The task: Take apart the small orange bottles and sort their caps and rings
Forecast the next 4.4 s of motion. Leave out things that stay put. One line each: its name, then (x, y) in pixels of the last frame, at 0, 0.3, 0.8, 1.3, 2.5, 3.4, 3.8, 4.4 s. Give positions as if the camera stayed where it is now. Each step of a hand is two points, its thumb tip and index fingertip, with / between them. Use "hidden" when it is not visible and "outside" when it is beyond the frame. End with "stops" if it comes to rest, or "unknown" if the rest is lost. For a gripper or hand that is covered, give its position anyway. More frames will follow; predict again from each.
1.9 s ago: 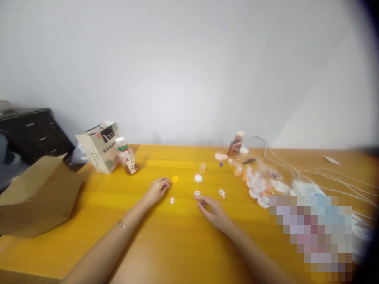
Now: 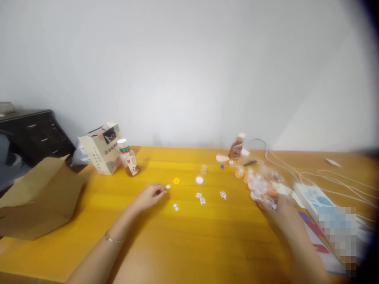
orange round bottle base: (266, 204) (252, 213) (200, 231) (199, 230) (198, 232) (199, 231) (200, 233) (200, 235)
clear plastic lid: hidden hidden (200, 229) (199, 228) (206, 224) (207, 171) (209, 174) (209, 174)
white plastic ring piece: hidden hidden hidden hidden hidden (200, 228) (200, 229) (205, 219)
left hand: (166, 191)/(162, 197) (171, 192)/(168, 197) (203, 245)/(200, 230) (198, 236)/(203, 231) (200, 237)/(202, 226) (201, 240)/(202, 225) (203, 239)/(200, 230) (202, 241)/(199, 231)
right hand: (258, 198)/(267, 197) (249, 209)/(254, 210) (201, 236)/(200, 232) (201, 236)/(197, 224) (202, 225)/(202, 215) (210, 176)/(213, 171) (201, 232)/(199, 227) (206, 223)/(202, 219)

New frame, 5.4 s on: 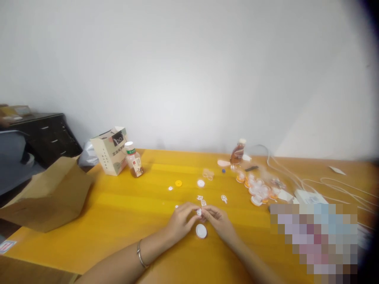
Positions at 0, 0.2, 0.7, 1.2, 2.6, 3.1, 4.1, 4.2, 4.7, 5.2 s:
white plastic ring piece: (200, 212) (201, 214) (202, 217) (202, 215) (202, 204) (202, 204) (199, 214) (199, 214) (200, 216) (200, 217)
left hand: (199, 214)/(201, 210) (199, 217)/(203, 212) (200, 219)/(201, 219) (200, 220)/(203, 214) (196, 215)/(202, 205) (196, 214)/(201, 206) (194, 212)/(196, 215) stops
right hand: (202, 210)/(199, 213) (203, 211)/(199, 215) (201, 215)/(197, 216) (201, 212)/(199, 212) (203, 206)/(204, 207) (204, 204)/(206, 206) (202, 215)/(197, 213) (202, 214)/(197, 214) (202, 212)/(200, 217) (201, 210)/(200, 213)

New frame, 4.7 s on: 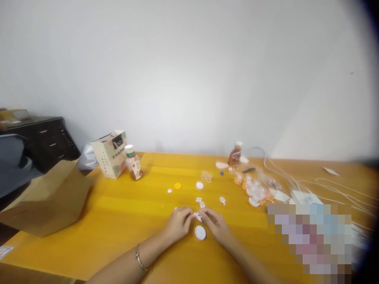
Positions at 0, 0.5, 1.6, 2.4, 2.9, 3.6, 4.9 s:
large white round cap: (200, 233) (200, 233) (200, 233) (200, 233) (200, 233) (201, 232) (207, 187)
white plastic ring piece: (199, 217) (199, 218) (197, 212) (220, 196) (228, 203) stops
left hand: (193, 214)/(195, 219) (194, 214)/(195, 219) (193, 212)/(193, 217) (197, 220)/(197, 223) (204, 249)/(200, 225) (202, 243)/(198, 230) (201, 240)/(199, 228)
right hand: (201, 213)/(199, 218) (200, 212)/(199, 215) (199, 220)/(196, 211) (222, 197)/(221, 204) (230, 201)/(233, 210) (200, 245)/(199, 229) (207, 188)/(211, 187)

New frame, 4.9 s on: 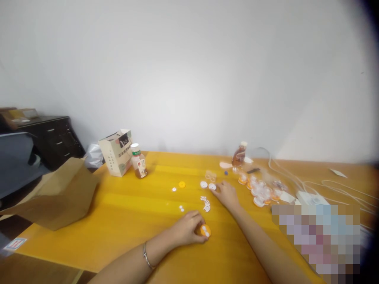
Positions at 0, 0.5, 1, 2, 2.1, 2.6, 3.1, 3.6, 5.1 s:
left hand: (206, 238)/(204, 226) (206, 238)/(205, 226) (208, 242)/(203, 225) (196, 222)/(199, 223) (190, 216)/(193, 218) (185, 214)/(188, 216) (206, 233)/(209, 231) (208, 232)/(206, 228) (189, 214)/(186, 216)
right hand: (212, 188)/(215, 187) (209, 196)/(208, 197) (205, 241)/(205, 226) (205, 234)/(205, 228) (205, 235)/(205, 228) (205, 234)/(205, 228) (204, 235)/(206, 230) (202, 237)/(206, 231) (203, 235)/(202, 227)

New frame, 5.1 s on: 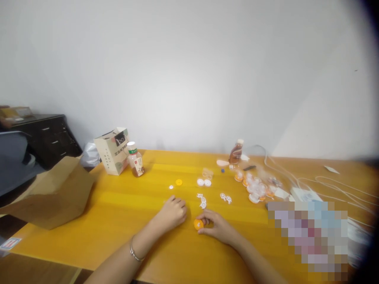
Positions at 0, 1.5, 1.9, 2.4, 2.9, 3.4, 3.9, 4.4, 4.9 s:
left hand: (186, 211)/(182, 212) (198, 225)/(196, 224) (198, 225)/(196, 223) (195, 214)/(195, 215) (180, 197)/(179, 199) (164, 199)/(165, 201) (164, 199)/(164, 202) (198, 221)/(198, 219) (199, 223)/(197, 222)

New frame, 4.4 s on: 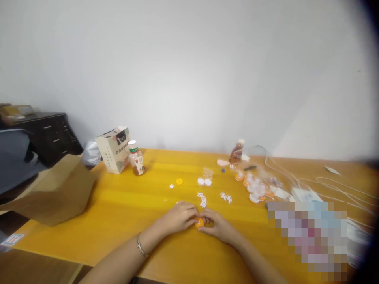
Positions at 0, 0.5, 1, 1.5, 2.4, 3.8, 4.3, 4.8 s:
orange round bottle base: (199, 222) (201, 223) (201, 219) (178, 183) (173, 181) stops
small white round cap: hidden hidden hidden (198, 222) (198, 223) (177, 189) stops
left hand: (198, 220)/(198, 218) (199, 221)/(197, 220) (198, 223)/(199, 220) (178, 188)/(179, 189) (173, 187)/(174, 188) (184, 212)/(185, 212) (184, 211)/(185, 211) (188, 219)/(188, 208)
right hand: (199, 228)/(198, 223) (199, 229)/(201, 226) (199, 224)/(197, 216) (204, 211)/(200, 202) (200, 222)/(199, 217) (178, 189)/(177, 189) (197, 180)/(195, 180) (251, 195)/(257, 191)

